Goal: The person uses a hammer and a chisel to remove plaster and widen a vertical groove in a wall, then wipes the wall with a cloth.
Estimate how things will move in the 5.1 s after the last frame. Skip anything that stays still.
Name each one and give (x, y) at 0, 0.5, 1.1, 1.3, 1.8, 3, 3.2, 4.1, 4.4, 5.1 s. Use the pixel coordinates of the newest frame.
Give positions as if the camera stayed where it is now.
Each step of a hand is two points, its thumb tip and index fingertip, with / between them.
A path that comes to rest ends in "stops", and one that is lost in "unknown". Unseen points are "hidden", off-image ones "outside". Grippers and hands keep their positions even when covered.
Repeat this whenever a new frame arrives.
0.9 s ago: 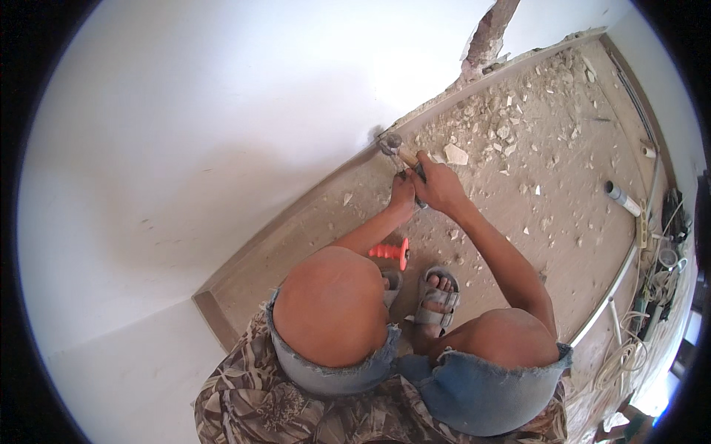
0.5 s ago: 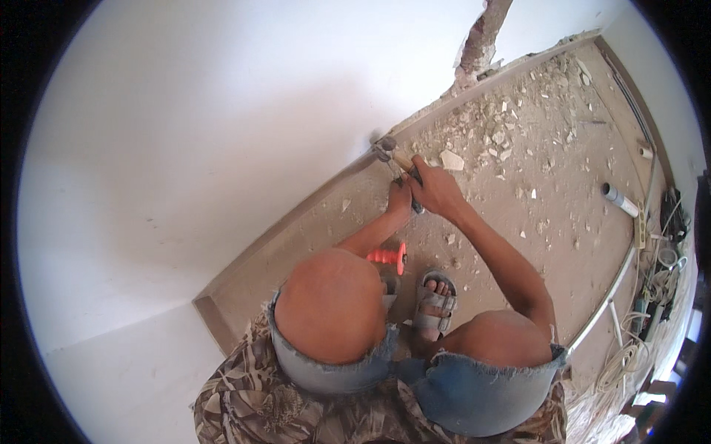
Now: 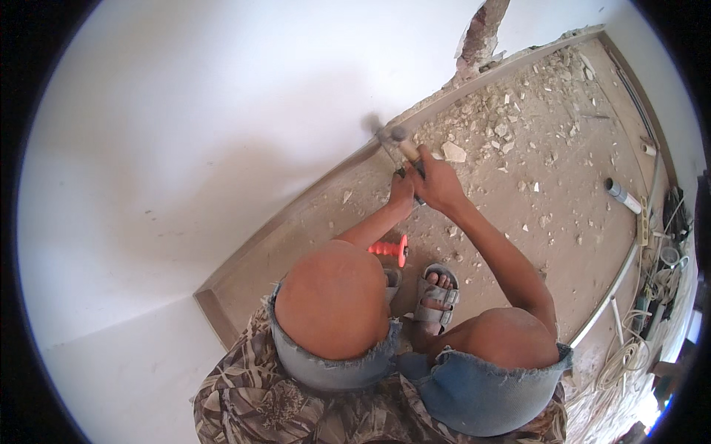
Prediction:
ball-peen hammer with wooden handle: (416, 161) (410, 157) (428, 162) (451, 182) (465, 193) (459, 270) (464, 273) (486, 285) (493, 292) (500, 298)
putty knife with green and black handle: (399, 171) (392, 170) (395, 169) (392, 167) (441, 221) (343, 200) (384, 174) (379, 203) (401, 191) (459, 271)
left hand: (409, 164)/(419, 170) (401, 164)/(412, 169) (402, 163)/(409, 171) (398, 162)/(403, 170) (449, 211)/(453, 223) (347, 201)/(346, 211) (380, 178)/(374, 189) (378, 215)/(372, 222) (393, 206)/(388, 194) (469, 229)/(467, 220)
right hand: (410, 167)/(420, 155) (402, 164)/(414, 152) (418, 165)/(429, 156) (439, 181)/(445, 181) (458, 189)/(459, 193) (448, 274)/(453, 269) (451, 272)/(455, 269) (474, 292)/(474, 285) (482, 299)/(495, 289) (537, 260)/(545, 251)

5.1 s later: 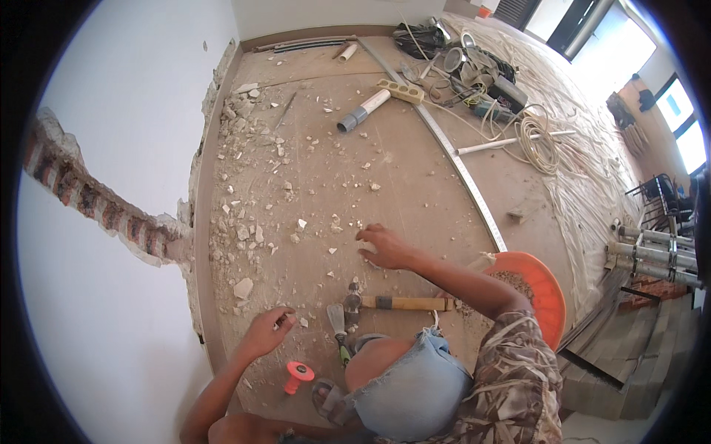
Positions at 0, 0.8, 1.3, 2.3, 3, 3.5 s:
left hand: (293, 319)/(290, 313) (311, 207)/(305, 206) (364, 172)/(355, 163) (371, 180)/(360, 173) (369, 179)/(357, 173) (376, 175)/(362, 164)
right hand: (362, 252)/(359, 239) (398, 172)/(398, 165) (401, 173)/(399, 164) (430, 101)/(431, 99) (426, 98)/(429, 91) unknown

